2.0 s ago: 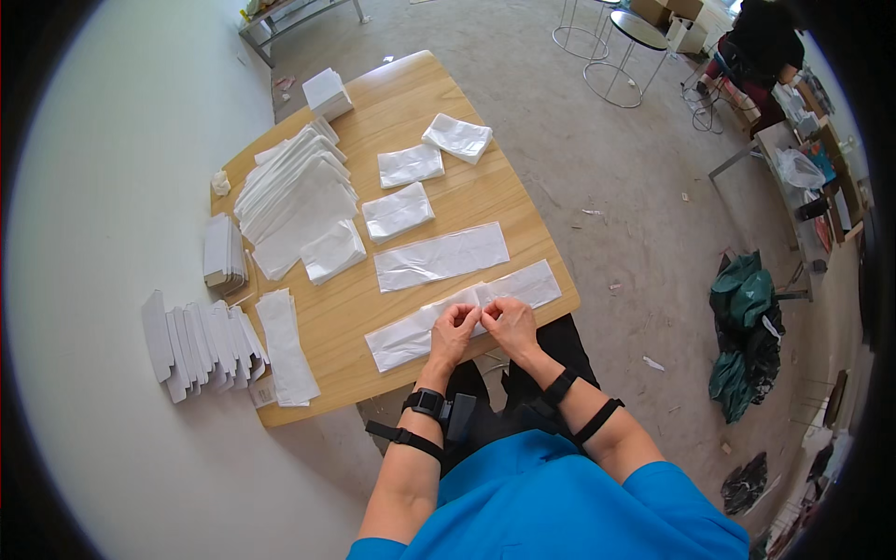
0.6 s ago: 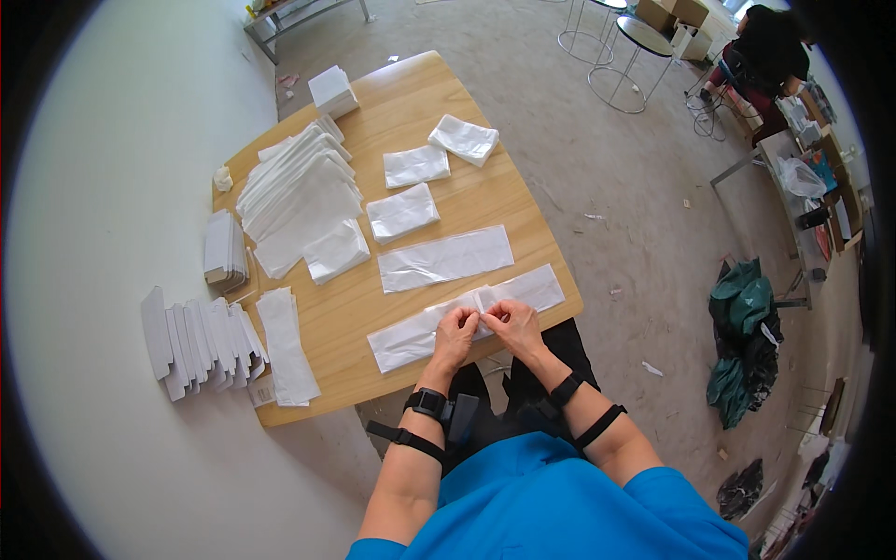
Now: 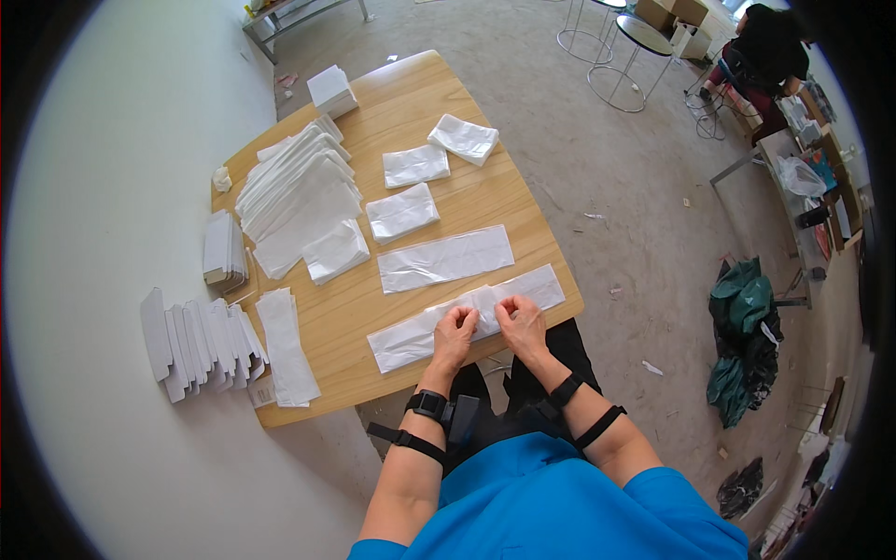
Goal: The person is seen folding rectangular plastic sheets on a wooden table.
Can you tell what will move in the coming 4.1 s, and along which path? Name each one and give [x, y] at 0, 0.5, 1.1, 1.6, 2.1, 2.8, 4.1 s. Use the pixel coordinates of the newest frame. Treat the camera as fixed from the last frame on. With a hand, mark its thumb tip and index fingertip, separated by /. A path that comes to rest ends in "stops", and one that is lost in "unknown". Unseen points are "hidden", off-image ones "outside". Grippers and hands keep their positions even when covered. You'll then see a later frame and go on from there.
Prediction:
white plastic sheet: [535, 288] [535, 288] [535, 288] [524, 294] [520, 296] [463, 317] [468, 318]
white plastic sheet: [421, 332] [421, 333] [376, 342] [373, 357] [373, 357] [373, 357] [384, 350]
left hand: [477, 310]/[476, 315] [475, 310]/[475, 316] [328, 371]/[326, 371] [489, 316]/[487, 302] [496, 322]/[488, 296] [440, 321]/[415, 310] [343, 372]/[325, 383]
right hand: [493, 309]/[501, 309] [491, 309]/[486, 305] [491, 302]/[486, 301] [548, 285]/[560, 280] [543, 288]/[555, 269] [505, 310]/[508, 305] [508, 331]/[509, 329]

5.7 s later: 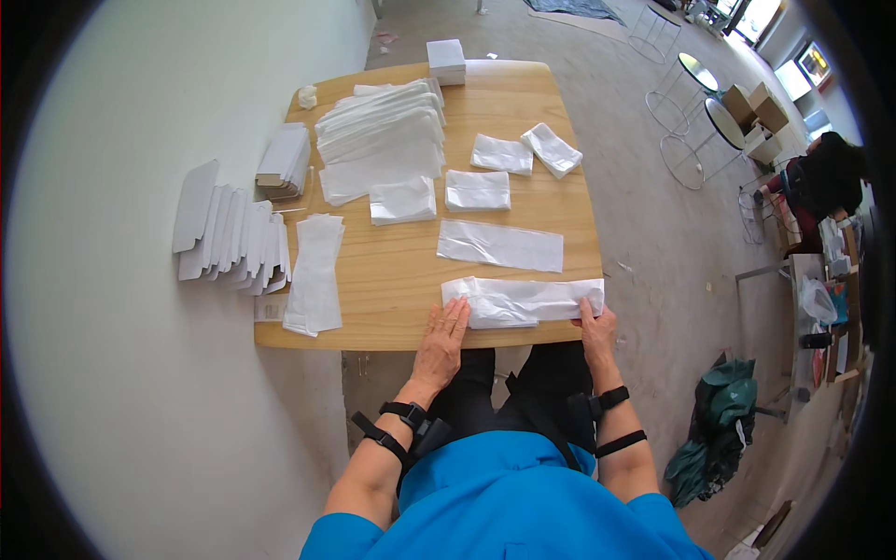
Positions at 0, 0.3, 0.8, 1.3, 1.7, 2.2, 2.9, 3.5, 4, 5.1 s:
white plastic sheet: [533, 298] [534, 300] [535, 298] [526, 302] [537, 303] [534, 302] [541, 301] [571, 297] stops
white plastic sheet: [459, 294] [457, 294] [454, 296] [453, 298] [457, 299] [450, 292] [449, 300] [490, 304] stops
left hand: [456, 337]/[467, 305] [448, 339]/[462, 310] [445, 342]/[454, 318] [446, 344]/[453, 321] [447, 343]/[453, 318] [476, 308]/[443, 294] [433, 288]/[431, 287] [457, 313]/[456, 305] [468, 292]/[469, 275] [486, 326]/[473, 305]
right hand: [584, 298]/[579, 302] [583, 300]/[578, 302] [584, 298]/[577, 297] [597, 298]/[607, 292] [495, 301]/[485, 295] [494, 301]/[483, 295] [490, 296]/[483, 296] [512, 294]/[515, 302] [515, 291]/[522, 301] [521, 291]/[525, 299]

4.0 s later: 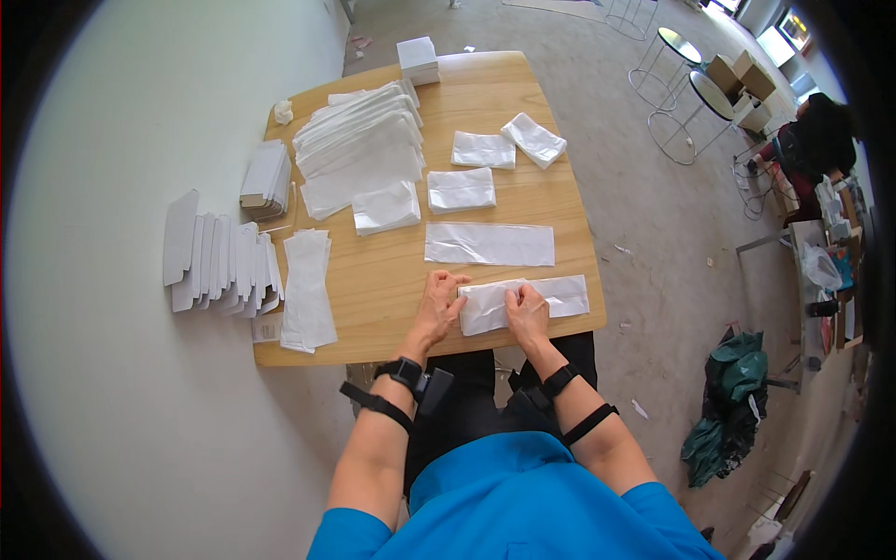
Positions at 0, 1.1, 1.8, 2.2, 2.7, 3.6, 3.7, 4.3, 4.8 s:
left hand: [459, 295]/[459, 277] [481, 327]/[466, 307] [469, 323]/[468, 318] [481, 331]/[468, 294] [472, 323]/[453, 277] [468, 297]/[472, 297] [441, 299]/[446, 298] [481, 317]/[478, 314] [485, 322]/[480, 321]
right hand: [509, 289]/[517, 298] [514, 288]/[519, 296] [518, 289]/[523, 296] [528, 311]/[541, 271] [521, 320]/[521, 270] [509, 289]/[505, 290] [502, 288]/[498, 289] [469, 290]/[467, 288] [463, 244]/[468, 244]

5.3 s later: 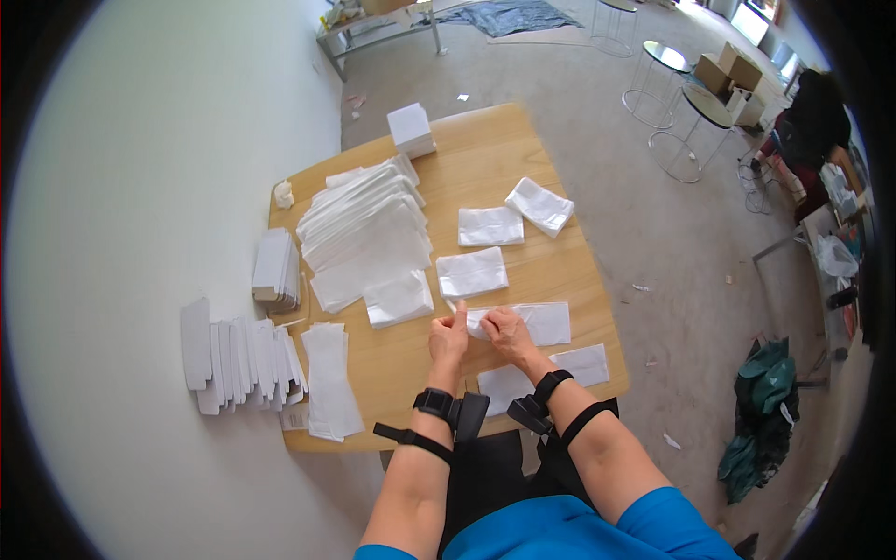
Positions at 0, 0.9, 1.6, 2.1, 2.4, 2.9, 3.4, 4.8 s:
white plastic sheet: [521, 322] [472, 425] [477, 390] [479, 389] [484, 387] [470, 390] stops
left hand: [455, 307]/[449, 320] [410, 432]/[411, 416] [422, 402]/[423, 396] [426, 399]/[426, 399] [463, 395]/[459, 388] [520, 376]/[522, 376] [523, 378]/[520, 380] [514, 393]/[518, 382]
right hand: [482, 321]/[486, 324] [538, 406]/[524, 403] [541, 375]/[545, 378] [543, 373]/[545, 377] [545, 372]/[548, 377] [540, 382]/[542, 385] [531, 382]/[534, 384] [534, 389]/[538, 388]

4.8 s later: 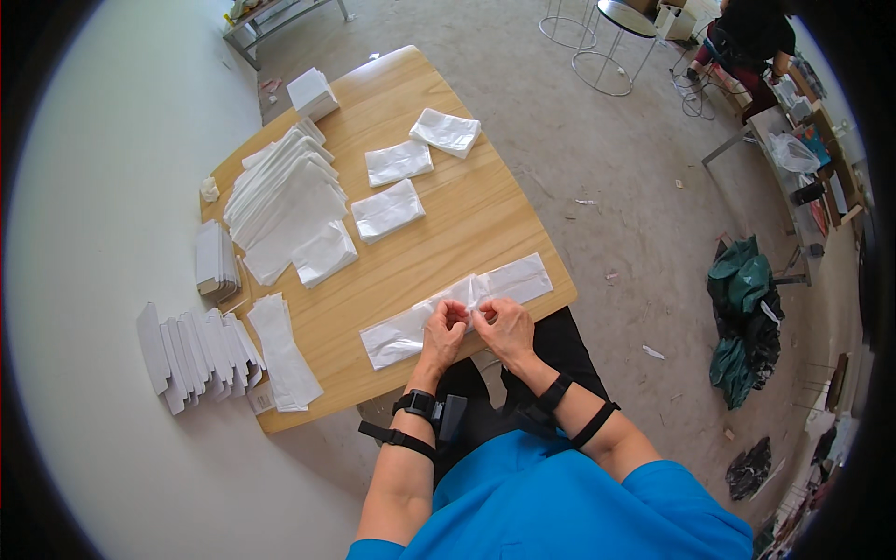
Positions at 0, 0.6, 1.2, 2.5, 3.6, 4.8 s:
white plastic sheet: [519, 279] [519, 279] [519, 279] [519, 279] [509, 281] [459, 297]
white plastic sheet: [413, 328] [412, 327] [413, 328] [426, 310] [372, 339] [372, 339]
white plastic sheet: hidden hidden hidden [456, 314] [417, 327] [391, 345]
left hand: [462, 322]/[464, 310] [475, 317]/[469, 313] [466, 310]/[465, 311] [397, 319]/[401, 320] [468, 326]/[453, 295] [434, 303]/[434, 291]
right hand: [478, 313]/[484, 312] [474, 309]/[481, 310] [488, 311]/[494, 309] [496, 299]/[488, 291] [542, 279]/[543, 267] [461, 310]/[462, 291]

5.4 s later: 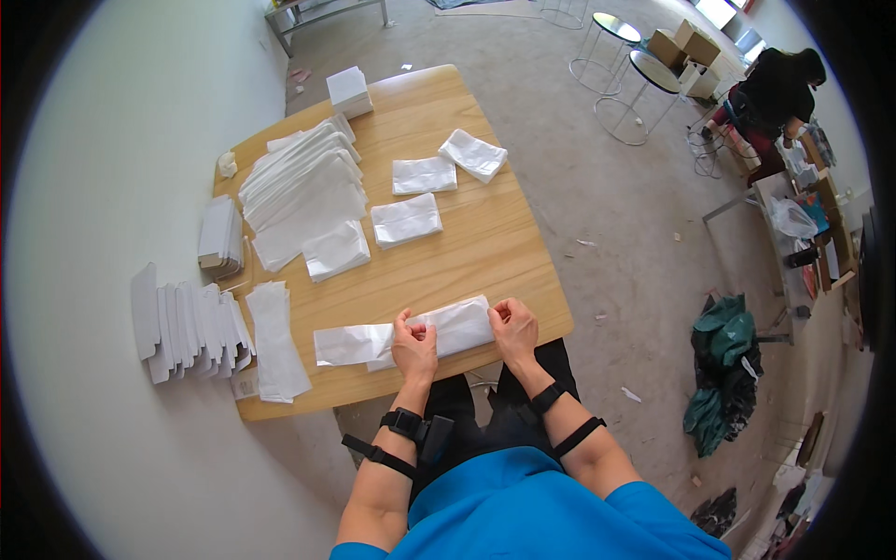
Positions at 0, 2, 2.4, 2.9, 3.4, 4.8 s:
white plastic sheet: [367, 343] [393, 330] [467, 312] [462, 324] [475, 313] [496, 327]
white plastic sheet: [384, 361] [384, 361] [394, 316] [409, 318] [418, 317] [394, 346]
left hand: [433, 325]/[408, 312] [419, 341]/[415, 340] [436, 362]/[403, 330] [425, 338]/[369, 317] [411, 330]/[375, 313] [431, 340]/[431, 344]
right hand: [492, 310]/[497, 313] [438, 340]/[438, 336] [518, 300]/[515, 298] [500, 312]/[497, 307] [524, 302]/[520, 298] [544, 303]/[544, 301]

